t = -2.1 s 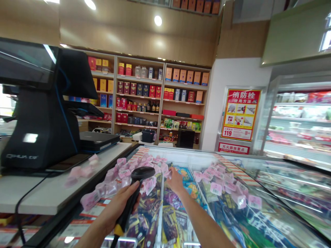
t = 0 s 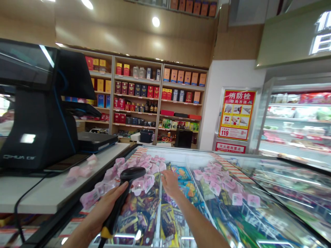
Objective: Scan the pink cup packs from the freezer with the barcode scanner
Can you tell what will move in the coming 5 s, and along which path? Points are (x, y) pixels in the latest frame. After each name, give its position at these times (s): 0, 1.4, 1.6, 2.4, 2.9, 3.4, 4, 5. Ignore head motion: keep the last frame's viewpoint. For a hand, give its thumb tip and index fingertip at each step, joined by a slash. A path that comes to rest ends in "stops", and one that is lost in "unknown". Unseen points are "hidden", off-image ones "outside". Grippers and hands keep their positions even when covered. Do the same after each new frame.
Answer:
black and yellow barcode scanner: (122, 196) (143, 194) (144, 193) (129, 194) (114, 200) (137, 199) (137, 196) (101, 205)
pink cup pack: (162, 167) (172, 174) (173, 173) hidden hidden hidden hidden hidden
pink cup pack: (148, 183) (148, 183) (148, 183) (148, 183) (148, 183) (168, 176) hidden hidden
left hand: (130, 183)/(130, 194) (150, 180)/(150, 192) (151, 180)/(150, 193) (137, 181)/(136, 194) (124, 185)/(124, 194) (146, 186)/(144, 200) (146, 182)/(145, 195) (112, 189)/(113, 199)
right hand: (163, 176)/(160, 173) (171, 177)/(175, 167) (172, 176)/(176, 166) (178, 176)/(180, 168) (148, 190)/(151, 181) (168, 180)/(169, 172) (183, 177)/(180, 170) (135, 194)/(139, 177)

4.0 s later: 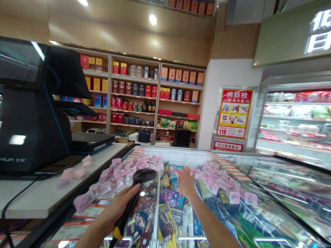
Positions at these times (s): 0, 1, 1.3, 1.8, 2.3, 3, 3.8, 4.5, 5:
black and yellow barcode scanner: (132, 198) (93, 209) (106, 206) (128, 203) (132, 197) (182, 177) (184, 184) (183, 189) (206, 181)
pink cup pack: hidden (132, 189) (149, 180) (161, 177) hidden hidden hidden hidden hidden
pink cup pack: hidden hidden hidden hidden (161, 166) (161, 166) (159, 167) (156, 171) (167, 174)
left hand: (141, 184)/(140, 197) (106, 192)/(107, 202) (117, 190)/(117, 202) (136, 190)/(134, 205) (141, 183)/(140, 198) unknown
right hand: (181, 177)/(177, 170) (131, 195)/(135, 177) (151, 184)/(154, 170) (162, 180)/(165, 167) (181, 174)/(179, 170) (181, 169)/(175, 170) (183, 170)/(179, 177) (178, 174)/(175, 186) (200, 168)/(200, 174)

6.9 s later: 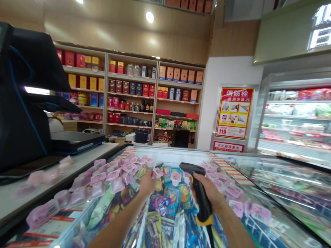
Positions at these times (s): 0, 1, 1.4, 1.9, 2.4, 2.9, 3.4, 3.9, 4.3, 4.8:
black and yellow barcode scanner: (200, 192) (212, 187) (210, 188) (202, 188) (194, 196) (191, 203) (201, 192) (201, 191) (192, 194) (190, 196)
pink cup pack: hidden hidden (155, 163) (158, 164) (161, 170) (157, 175) hidden hidden hidden hidden
right hand: (194, 174)/(191, 183) (205, 172)/(206, 180) (202, 172)/(204, 181) (197, 173)/(196, 181) (188, 178)/(186, 188) (183, 183)/(182, 194) (196, 175)/(194, 183) (195, 175)/(194, 184) (187, 177)/(185, 187) (186, 179)/(182, 190)

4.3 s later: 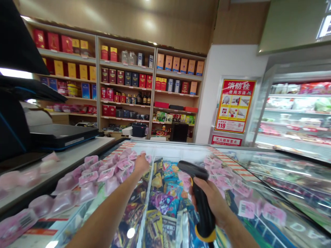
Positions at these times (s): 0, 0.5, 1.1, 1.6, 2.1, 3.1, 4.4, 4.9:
black and yellow barcode scanner: (200, 198) (199, 200) (198, 201) (194, 205) (183, 205) (215, 187) (193, 189) (171, 210)
pink cup pack: (148, 159) (150, 161) (155, 163) (159, 167) hidden (177, 173) hidden hidden
pink cup pack: (143, 155) (143, 155) (143, 155) (143, 155) (143, 155) (143, 155) (151, 164) (143, 170)
left hand: (150, 159)/(147, 155) (150, 162)/(147, 160) (151, 163)/(149, 162) (156, 169)/(154, 168) unknown
right hand: (194, 177)/(191, 188) (193, 179)/(189, 192) (191, 179)/(188, 195) (187, 183)/(186, 199) (175, 181)/(175, 196) (208, 170)/(208, 179) (187, 173)/(187, 184) (166, 186)/(161, 206)

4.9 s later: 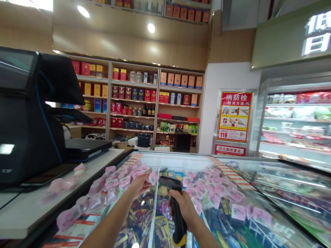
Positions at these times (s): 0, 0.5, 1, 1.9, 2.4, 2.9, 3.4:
black and yellow barcode scanner: (176, 207) (178, 208) (190, 199) (176, 197) (169, 196) (131, 197) (151, 193)
pink cup pack: (153, 178) (152, 183) (164, 181) hidden hidden hidden hidden
bunch of pink cup packs: (110, 187) (110, 187) (110, 187) (110, 187) (110, 187) (110, 187) (119, 190)
left hand: (150, 173)/(153, 175) (153, 180)/(155, 179) (164, 180)/(163, 177) (187, 194)/(181, 179) (149, 184)/(149, 180) (114, 186)/(118, 183) (114, 186)/(114, 180)
right hand: (172, 189)/(169, 204) (176, 188)/(172, 202) (187, 182)/(185, 190) unknown

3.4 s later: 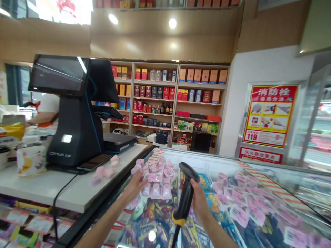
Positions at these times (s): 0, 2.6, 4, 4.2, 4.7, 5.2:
black and yellow barcode scanner: (186, 193) (227, 192) (205, 194) (187, 189) (171, 208) (191, 196)
pink cup pack: hidden (193, 188) hidden hidden (189, 193) (212, 185)
bunch of pink cup packs: (147, 183) (175, 187) (175, 203) stops
left hand: (147, 179)/(145, 173) (189, 174)/(187, 171) (201, 192)/(202, 188) (187, 182)/(189, 180) (179, 199)/(178, 207) (200, 190)/(197, 198)
right hand: (193, 179)/(184, 182) (235, 178)/(222, 176) (208, 179)/(202, 179) (188, 178)/(185, 174) (193, 192)/(192, 188) (220, 183)/(214, 180)

